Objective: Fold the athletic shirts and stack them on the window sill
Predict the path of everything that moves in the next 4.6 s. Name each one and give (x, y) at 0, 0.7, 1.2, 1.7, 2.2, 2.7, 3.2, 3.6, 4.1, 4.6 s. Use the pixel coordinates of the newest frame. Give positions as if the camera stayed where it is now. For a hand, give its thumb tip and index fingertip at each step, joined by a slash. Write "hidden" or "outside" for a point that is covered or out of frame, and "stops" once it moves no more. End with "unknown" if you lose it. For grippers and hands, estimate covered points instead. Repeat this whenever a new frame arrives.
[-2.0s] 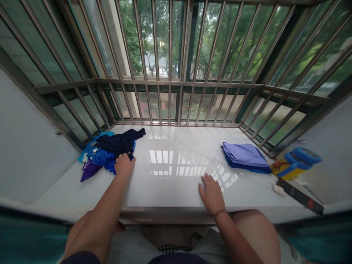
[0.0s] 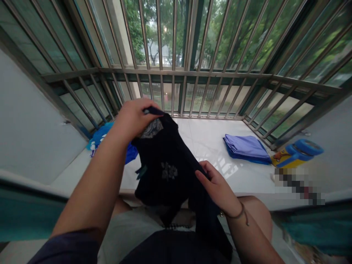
navy shirt with patterned shoulders: (169, 172) (173, 184) (173, 190) (175, 215) (176, 167) (176, 165) (176, 171) (176, 173) (173, 171) (172, 172)
left hand: (163, 114)/(161, 113) (157, 175)/(159, 170) (143, 186)/(137, 185) (100, 204)/(106, 195) (160, 134)/(159, 127) (173, 180)/(173, 168) (189, 168)/(190, 162) (193, 156)/(196, 152) (192, 152)/(194, 151) (183, 152)/(185, 148)
right hand: (197, 171)/(196, 171) (190, 174)/(190, 166) (207, 187)/(205, 185) (249, 201)/(252, 201) (205, 140)/(205, 132) (189, 185)/(188, 185) (204, 159)/(211, 156) (201, 157)/(201, 155) (189, 175)/(187, 173) (192, 173)/(193, 163)

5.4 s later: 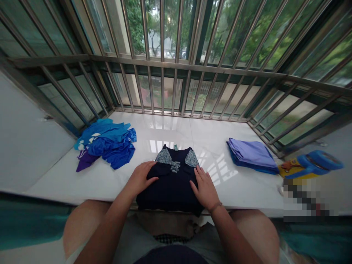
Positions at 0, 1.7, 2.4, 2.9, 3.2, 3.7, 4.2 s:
left hand: (156, 176)/(157, 165) (164, 146)/(162, 144) (152, 180)/(153, 180) (159, 163)/(158, 159) (161, 142)/(162, 141) (154, 175)/(157, 173) (160, 160)/(160, 156)
right hand: (191, 181)/(193, 169) (187, 143)/(189, 139) (204, 186)/(197, 185) (193, 164)/(192, 161) (199, 146)/(196, 144) (200, 183)/(197, 180) (196, 161)/(194, 159)

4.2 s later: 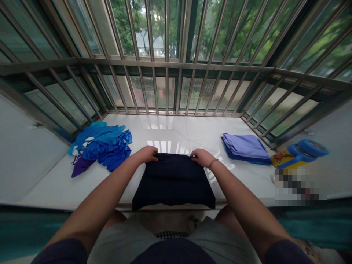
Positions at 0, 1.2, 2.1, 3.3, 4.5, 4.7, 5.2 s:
navy shirt with patterned shoulders: (174, 180) (177, 160) (178, 209) (175, 157) (180, 175) (181, 177) (182, 177)
left hand: (156, 160)/(156, 156) (160, 175)/(160, 163) (138, 208)/(150, 203) (156, 149)/(158, 147) (151, 183)/(160, 177) (151, 185)/(153, 177) (154, 169)/(152, 171)
right hand: (193, 158)/(191, 156) (193, 171)/(194, 159) (215, 212)/(206, 207) (200, 154)/(194, 151) (213, 187)/(202, 179) (214, 190)/(208, 182) (211, 173)/(213, 174)

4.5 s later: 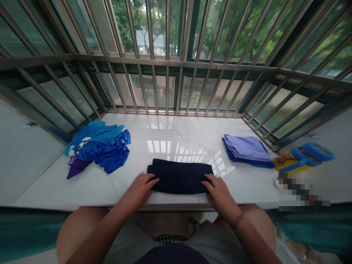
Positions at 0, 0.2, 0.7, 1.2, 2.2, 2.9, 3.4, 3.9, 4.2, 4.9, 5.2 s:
navy shirt with patterned shoulders: (179, 177) (180, 179) (181, 179) (185, 179) (181, 177) (182, 178) (200, 179) (188, 182) (187, 184) (199, 182) (204, 185)
left hand: (149, 185)/(159, 179) (149, 187)/(152, 179) (152, 171)/(150, 172) (157, 163)/(154, 160) (148, 164)/(146, 162) (155, 169)/(154, 162) (154, 169)/(156, 170) (172, 181)/(171, 176) (171, 182)/(172, 181) (167, 176)/(168, 177) (174, 185)/(176, 182)
right hand: (213, 190)/(202, 181) (214, 193)/(208, 184) (211, 175)/(213, 177) (221, 176)/(222, 174) (215, 165)/(215, 162) (205, 177)/(214, 173) (225, 171)/(225, 163) (176, 204)/(173, 193) (195, 198)/(186, 186) (219, 172)/(216, 169) (226, 178)/(227, 177)

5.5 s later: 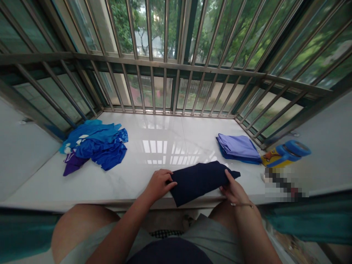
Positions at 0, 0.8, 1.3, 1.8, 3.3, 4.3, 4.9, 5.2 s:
navy shirt with patterned shoulders: (201, 181) (199, 177) (188, 177) (186, 176) (180, 177) (179, 178) (182, 189) (224, 164)
left hand: (176, 183)/(174, 182) (173, 169)/(172, 162) (205, 194)/(208, 185) unknown
right hand: (222, 170)/(222, 171) (226, 170)/(229, 171) (205, 164)/(206, 163) (183, 181)/(177, 177) (165, 174)/(166, 175) (173, 179)/(172, 167) (179, 199)/(170, 191) (231, 157)/(231, 155)

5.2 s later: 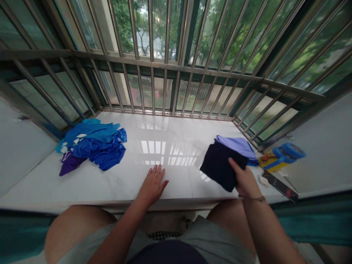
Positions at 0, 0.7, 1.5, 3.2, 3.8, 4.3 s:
navy shirt with patterned shoulders: (223, 166) (238, 148) stops
royal blue athletic shirt: (105, 152) (105, 152) (105, 152) (203, 225) (146, 214) (138, 209)
left hand: (166, 180)/(165, 170) (165, 177)/(165, 172) (162, 197)/(165, 200) (191, 241)/(195, 214) (132, 191)/(137, 182) unknown
right hand: (230, 159)/(229, 157) (219, 162)/(225, 154) (185, 192)/(183, 180) unknown

